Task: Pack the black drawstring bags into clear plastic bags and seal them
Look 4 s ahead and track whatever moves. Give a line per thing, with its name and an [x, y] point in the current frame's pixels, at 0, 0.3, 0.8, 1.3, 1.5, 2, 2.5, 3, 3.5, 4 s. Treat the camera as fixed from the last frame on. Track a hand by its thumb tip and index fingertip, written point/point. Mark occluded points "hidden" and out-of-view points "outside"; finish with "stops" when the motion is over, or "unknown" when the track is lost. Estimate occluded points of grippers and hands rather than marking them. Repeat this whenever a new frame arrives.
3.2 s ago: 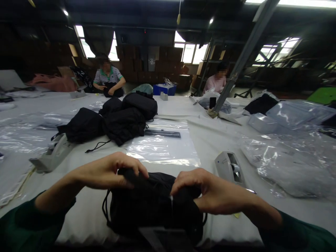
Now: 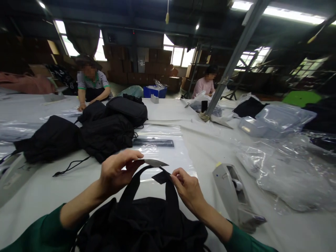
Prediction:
black drawstring bag with hang tags: [144, 228] [146, 224] [149, 221] [146, 223] [143, 225] [142, 238] [136, 236] [141, 230] [138, 229] [143, 224]
left hand: [142, 160]/[140, 159] [138, 164]/[138, 164] [148, 198]/[155, 156] [157, 186]/[153, 182] [152, 191]/[156, 185] [103, 204]/[113, 195] [77, 202]/[87, 194] [136, 184]/[149, 171] [139, 191]/[148, 185] [149, 182]/[154, 180]
right hand: [170, 176]/[172, 181] [169, 176]/[171, 182] [167, 177]/[169, 181] [167, 179]/[161, 184] [157, 199]/[153, 186] [165, 208]/[151, 212] [161, 202]/[150, 198] [167, 198]/[160, 183] [153, 196]/[146, 196] [164, 168]/[162, 167]

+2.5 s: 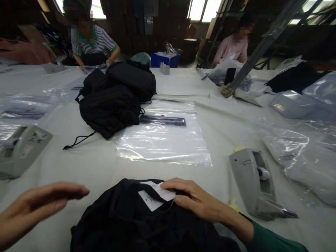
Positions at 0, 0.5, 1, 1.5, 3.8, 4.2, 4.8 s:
black drawstring bag with hang tags: [144, 221] [149, 215] [146, 213] [152, 206] [164, 218] [168, 226] [172, 218]
left hand: [79, 184]/[91, 174] [143, 169]/[158, 155] [146, 177]/[157, 169] [158, 165]/[164, 163] [130, 183]/[127, 186] [179, 210]/[183, 198] [178, 174]/[179, 167]
right hand: [174, 194]/[160, 186] [179, 185]/[171, 168] [163, 183]/[156, 182] [177, 152]/[174, 150] [218, 197]/[214, 201] [168, 147]/[173, 155] [178, 185]/[172, 186]

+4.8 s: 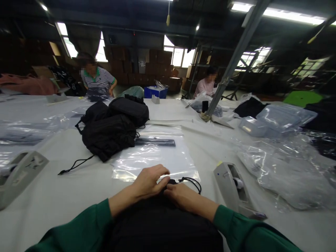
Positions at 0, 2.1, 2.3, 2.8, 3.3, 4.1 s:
black drawstring bag with hang tags: [165, 225] [166, 178] stops
left hand: [168, 185]/[169, 180] [157, 159]/[158, 155] [154, 155]/[154, 151] [166, 161]/[166, 145] [140, 150]/[143, 151] [126, 139]/[122, 146]
right hand: [170, 199]/[165, 201] [170, 151]/[171, 151] [165, 152]/[167, 148] [172, 150]/[174, 154] [180, 156]/[181, 159] [198, 150]/[201, 154]

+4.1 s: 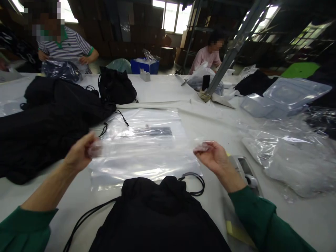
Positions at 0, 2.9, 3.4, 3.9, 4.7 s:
black drawstring bag with hang tags: [158, 220] hidden hidden hidden [146, 210]
clear plastic bag: [147, 148] hidden hidden hidden [144, 239]

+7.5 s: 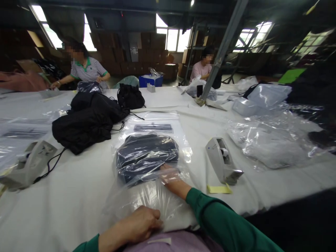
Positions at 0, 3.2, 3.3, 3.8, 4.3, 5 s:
clear plastic bag: [148, 175] [148, 168] [147, 163] [150, 159] [148, 156] [151, 156]
left hand: [157, 231]/[156, 236] [145, 216]/[148, 183] [141, 220]/[147, 183] [127, 161]/[128, 164] [126, 158]/[119, 165] [146, 151]/[148, 146]

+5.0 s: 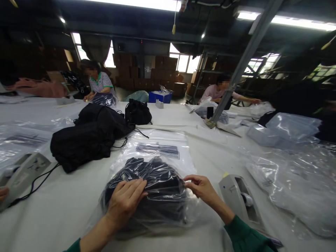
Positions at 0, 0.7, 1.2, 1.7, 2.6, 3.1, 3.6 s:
black drawstring bag with hang tags: [147, 193] [141, 198] [139, 198] [139, 197] [139, 196] stops
clear plastic bag: [148, 196] [144, 206] [142, 205] [140, 203] [137, 201] [136, 201] [140, 200]
strip of clear tape: hidden [271, 244] [263, 238] outside [159, 187] [156, 209] [156, 197]
left hand: [144, 190]/[147, 182] [139, 194]/[145, 184] [139, 195]/[144, 184] unknown
right hand: [183, 183]/[183, 182] [278, 237]/[270, 243] [279, 243]/[276, 250] outside [161, 192]/[167, 194] [164, 210]/[157, 194] [165, 206]/[159, 189]

